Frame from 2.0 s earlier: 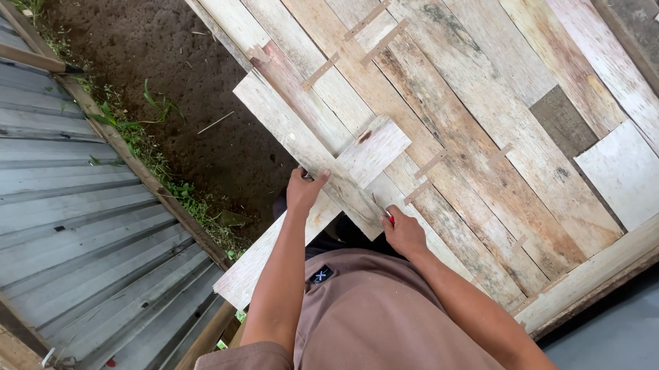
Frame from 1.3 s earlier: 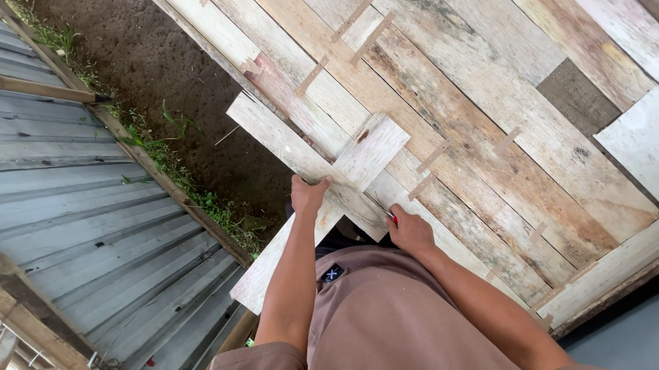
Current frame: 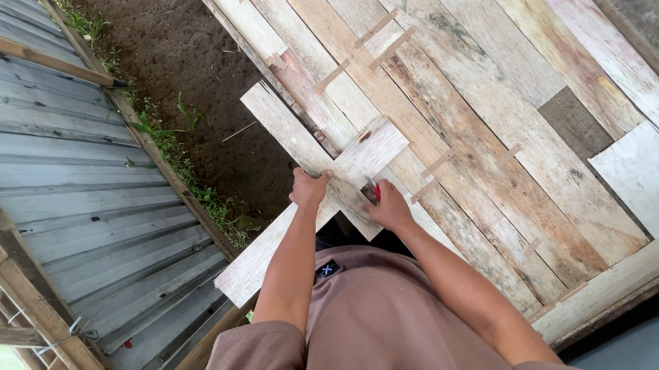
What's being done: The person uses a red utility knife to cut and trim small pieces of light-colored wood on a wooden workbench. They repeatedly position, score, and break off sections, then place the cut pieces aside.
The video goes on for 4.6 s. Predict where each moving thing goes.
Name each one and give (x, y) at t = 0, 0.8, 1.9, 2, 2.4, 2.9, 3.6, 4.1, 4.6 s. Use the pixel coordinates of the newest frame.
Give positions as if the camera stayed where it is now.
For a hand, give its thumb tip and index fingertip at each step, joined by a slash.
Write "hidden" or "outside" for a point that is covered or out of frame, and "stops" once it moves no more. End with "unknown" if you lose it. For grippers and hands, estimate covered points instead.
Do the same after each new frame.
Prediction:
red utility knife: (376, 190) (360, 180) hidden hidden (346, 167) hidden hidden hidden hidden
left hand: (333, 173)/(309, 175) (335, 173)/(308, 173) (334, 173)/(314, 158) stops
right hand: (363, 207)/(377, 194) (361, 188)/(363, 181) (347, 176)/(348, 172) (347, 177)/(348, 173) (350, 173)/(352, 172) (347, 181)/(350, 180) (366, 199)/(368, 197) (375, 212)/(378, 210) (344, 175)/(349, 174)

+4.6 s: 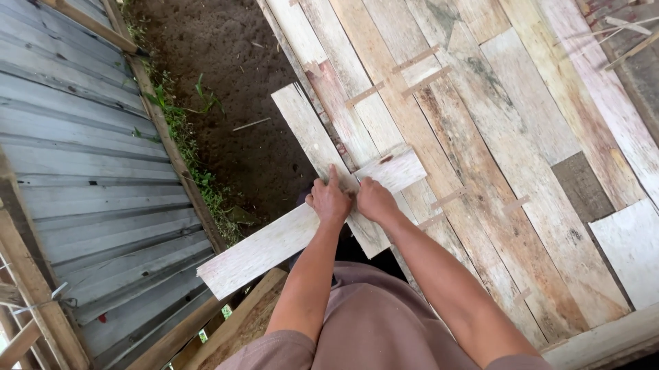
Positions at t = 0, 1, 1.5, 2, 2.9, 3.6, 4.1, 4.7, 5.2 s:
red utility knife: hidden hidden hidden hidden hidden hidden hidden (382, 224) (477, 181)
gray-stained wood strip: (331, 171) (329, 170) (325, 167) (330, 170) (331, 173) (330, 172) (330, 170) (329, 173) (367, 138)
wide white wood strip: (299, 228) (300, 228) (298, 228) (298, 229) (300, 229) (301, 227) (301, 228) (293, 231) (314, 178)
left hand: (349, 194)/(332, 168) (353, 190)/(332, 166) (351, 191)/(331, 166) (351, 191)/(332, 166) (352, 192)/(333, 167) (351, 191)/(333, 166) (352, 189)/(331, 166) (348, 189)/(331, 165) (378, 163)/(368, 125)
right hand: (361, 190)/(365, 190) (363, 200)/(366, 198) (378, 223)/(380, 219) (369, 215)/(378, 212) (361, 194)/(365, 192) (362, 193)/(365, 197) (374, 215)/(375, 216) (382, 235)/(388, 235) (465, 178)/(469, 191)

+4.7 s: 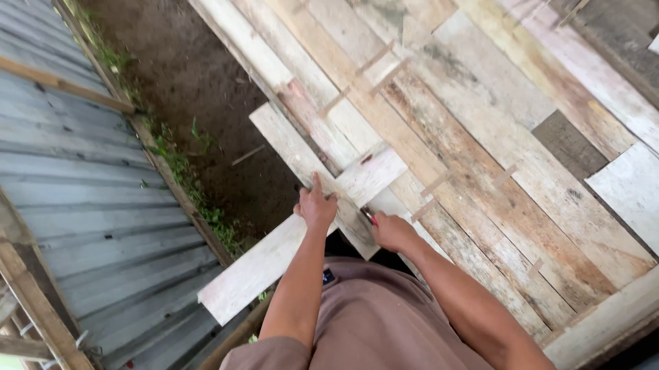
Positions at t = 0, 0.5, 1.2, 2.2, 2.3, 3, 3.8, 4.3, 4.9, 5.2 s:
red utility knife: (372, 219) (449, 158) (505, 146) (533, 135) (553, 143) (597, 152) (595, 121) (643, 90) (617, 200) (625, 179)
gray-stained wood strip: (315, 181) (340, 138) (439, 8) outside outside (588, 19) outside outside outside outside
wide white wood strip: (290, 243) (289, 186) (323, 70) (390, 46) (385, 30) outside outside outside outside outside
small rectangular wood piece: hidden hidden hidden hidden hidden (541, 128) (617, 81) outside (593, 158) (590, 140)
left hand: (336, 193)/(315, 173) (351, 160)/(334, 127) (422, 78)/(435, 33) (503, 50)/(515, 2) (490, 62)/(516, 17) (484, 92)/(528, 68) (635, 31)/outside outside (566, 120)/(564, 113) (548, 127)/(556, 115)
right hand: (373, 230)/(380, 229) (437, 157)/(444, 169) (491, 121)/(506, 131) (544, 108)/(551, 123) (550, 115)/(562, 123) (576, 134)/(594, 132) (619, 98)/(609, 104) outside (619, 178)/(624, 188) (615, 168)/(624, 167)

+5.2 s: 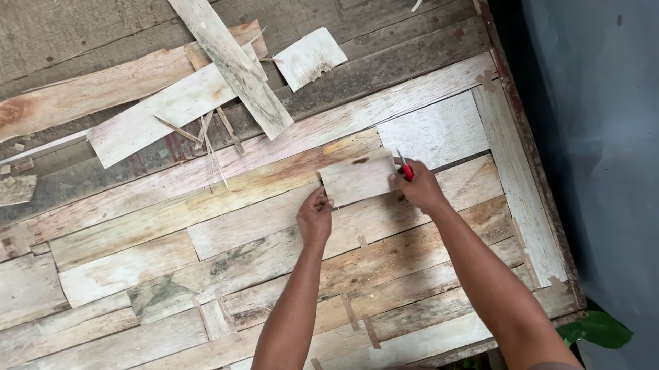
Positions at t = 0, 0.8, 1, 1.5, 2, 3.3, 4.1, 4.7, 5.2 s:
red utility knife: (406, 172) (400, 162) (400, 162) (398, 164) (394, 166) (361, 171) (359, 170) (347, 164) (338, 165)
left hand: (332, 204)/(323, 189) (321, 202)/(321, 193) (322, 202)/(322, 193) (321, 203)/(321, 195) (325, 204)/(323, 196) (383, 203)/(360, 184) (382, 201)/(358, 183) (362, 188)/(352, 189) (366, 183)/(346, 182)
right hand: (392, 178)/(394, 163) (394, 174)/(389, 158) (394, 174)/(388, 158) (392, 176)/(389, 163) (393, 176)/(393, 163) (342, 178)/(343, 173) (345, 176)/(344, 170) (344, 167)/(343, 164) (343, 167)/(343, 164)

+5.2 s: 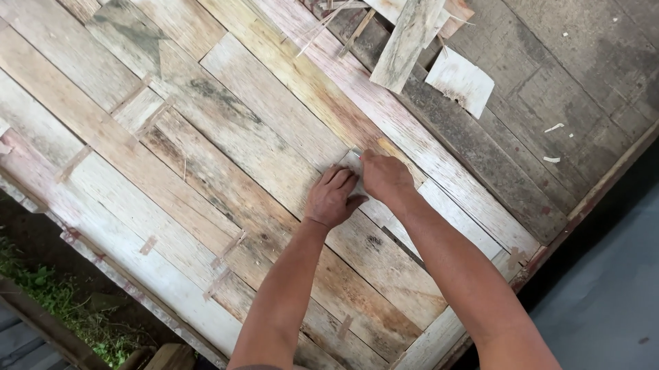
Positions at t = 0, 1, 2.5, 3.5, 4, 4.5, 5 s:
red utility knife: (369, 161) (379, 173) (421, 212) (385, 179) (397, 195) (414, 187) (466, 171)
short wood sliver with brown knot: hidden hidden hidden hidden hidden (378, 171) (449, 124)
left hand: (365, 198)/(357, 177) (369, 196)/(358, 176) (374, 204)/(367, 173) (373, 202)/(365, 166) (371, 202)/(364, 165) (373, 204)/(365, 161) (374, 201)/(369, 167)
right hand: (370, 167)/(371, 166) (387, 186)/(388, 185) (428, 222)/(431, 226) (393, 194)/(396, 192) (406, 209)/(407, 208) (399, 200)/(414, 183) (452, 158)/(459, 159)

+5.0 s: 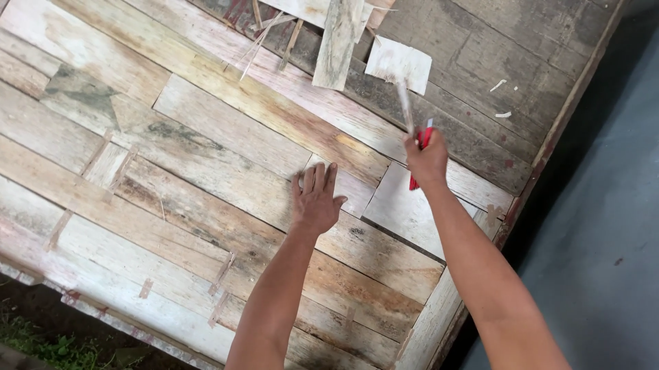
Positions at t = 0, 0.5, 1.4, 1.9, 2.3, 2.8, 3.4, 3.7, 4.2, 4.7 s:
red utility knife: (423, 146) (378, 195) (374, 190) (368, 190) (338, 218) (196, 59) outside outside outside outside
small rectangular wood piece: (340, 187) (341, 189) (340, 190) (334, 188) (320, 182) hidden hidden hidden hidden hidden
short wood sliver with brown knot: (406, 106) (439, 96) stops
left hand: (345, 195)/(334, 164) (353, 208)/(339, 164) (354, 210)/(337, 171) (323, 201)/(336, 170) (236, 179)/(243, 154) (137, 30)/outside outside outside outside (121, 16)/(138, 21)
right hand: (408, 137)/(415, 137) (358, 204)/(374, 183) (359, 204)/(372, 185) (357, 204)/(369, 183) (320, 215)/(343, 200) (181, 64)/(198, 45) outside outside outside outside

